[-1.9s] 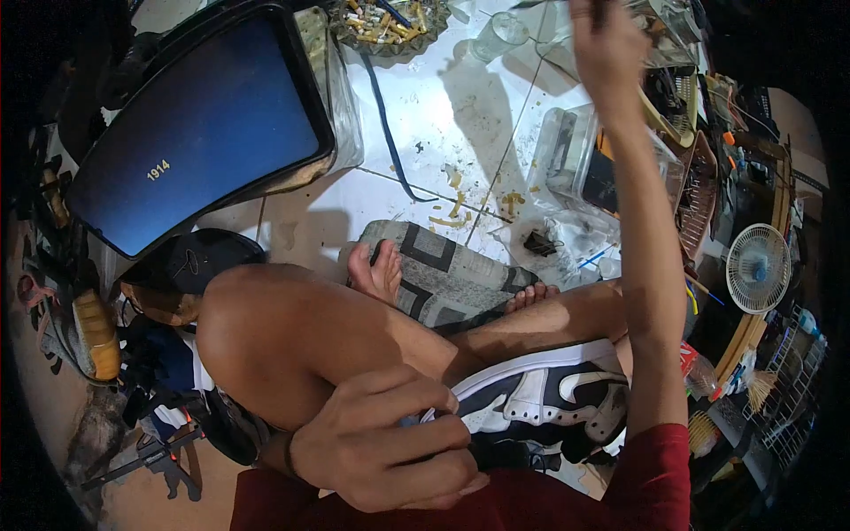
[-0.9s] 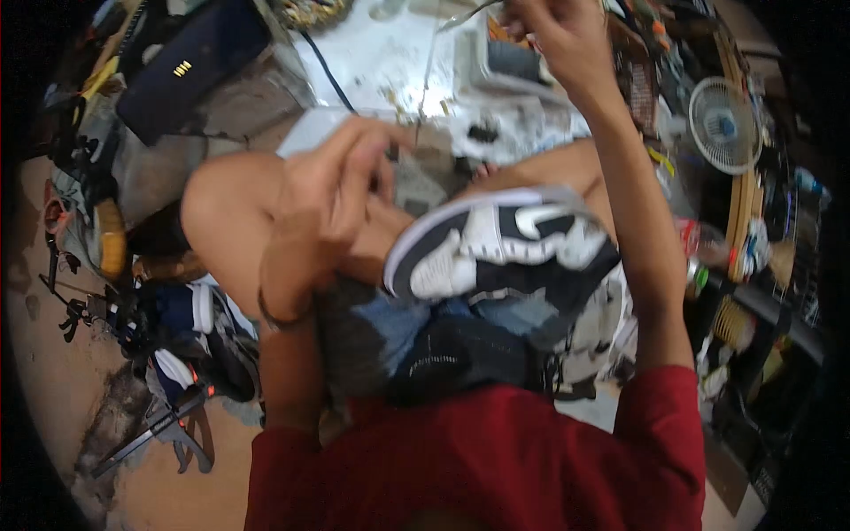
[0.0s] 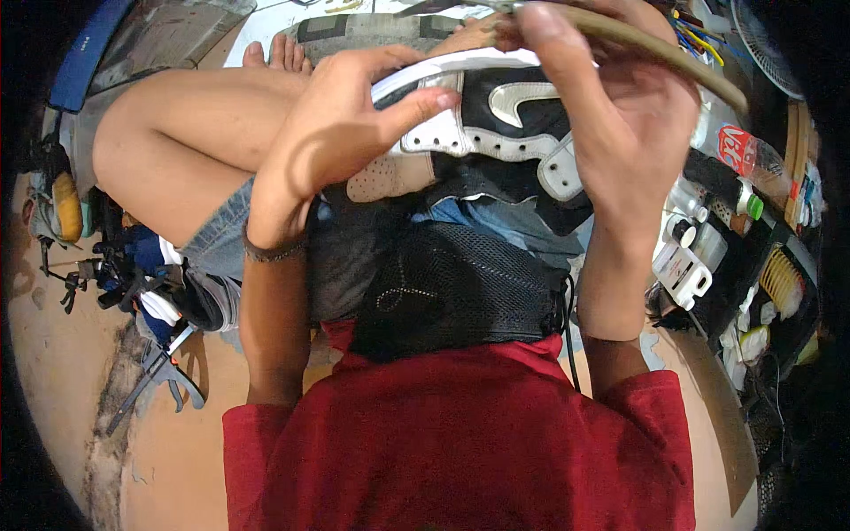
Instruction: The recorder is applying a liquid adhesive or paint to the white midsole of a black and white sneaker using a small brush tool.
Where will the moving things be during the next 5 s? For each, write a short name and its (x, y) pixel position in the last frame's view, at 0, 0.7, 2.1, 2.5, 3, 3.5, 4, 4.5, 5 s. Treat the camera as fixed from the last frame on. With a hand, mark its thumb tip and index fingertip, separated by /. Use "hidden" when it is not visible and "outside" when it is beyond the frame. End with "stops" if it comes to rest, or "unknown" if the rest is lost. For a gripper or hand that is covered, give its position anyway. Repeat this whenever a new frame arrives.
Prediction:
wooden-handled brush tool: (624, 35) (578, 59) (552, 156) (556, 159) (557, 146) (565, 92) (573, 75) (571, 75) (559, 28)
black and white sneaker: (475, 130) (451, 124) (455, 125) (457, 126) (457, 129) (451, 128) (449, 128) (450, 129) (458, 123)
left hand: (447, 99)/(426, 69) (461, 96)/(441, 82) (464, 102)/(456, 72) (462, 102)/(452, 76) (455, 100)/(444, 74) (453, 104)/(451, 73) (456, 105)/(452, 70) (461, 106)/(455, 73) (459, 98)/(443, 71)
right hand: outside (514, 43)/(529, 48) (501, 128)/(503, 108) (510, 139)/(513, 117) (506, 116)/(517, 98) (522, 62)/(529, 77) (528, 52)/(523, 55) (526, 51)/(517, 50) (527, 4)/(518, 37)

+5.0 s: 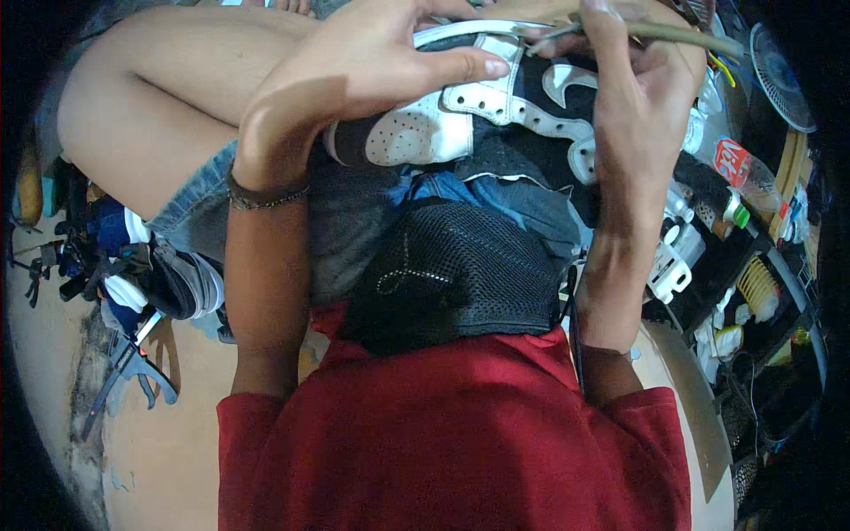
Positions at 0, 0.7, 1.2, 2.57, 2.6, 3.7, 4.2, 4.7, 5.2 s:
wooden-handled brush tool: (635, 29) (630, 65) (626, 65) (633, 72) (632, 75) (639, 56) (631, 54) (638, 70) (619, 70)
right hand: outside/(588, 24) (602, 34)/(579, 35) (595, 36)/(586, 52) (591, 42)/(579, 41) (592, 42)/(581, 42) (609, 21)/(579, 27) (601, 25)/(582, 29) (612, 37)/(590, 39) (582, 39)/(572, 42)

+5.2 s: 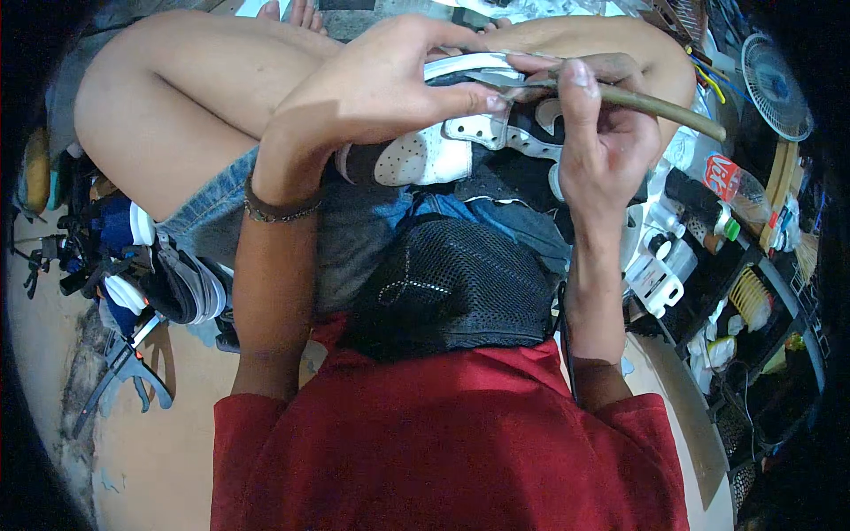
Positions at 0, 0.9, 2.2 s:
wooden-handled brush tool: (610, 94) (626, 98) (670, 91)
black and white sneaker: (487, 125) (487, 125) (517, 127)
left hand: (497, 109)/(485, 62) (497, 105)/(485, 60) outside/(421, 3)
right hand: (576, 67)/(567, 69) (598, 65)/(582, 67) (659, 61)/(632, 55)

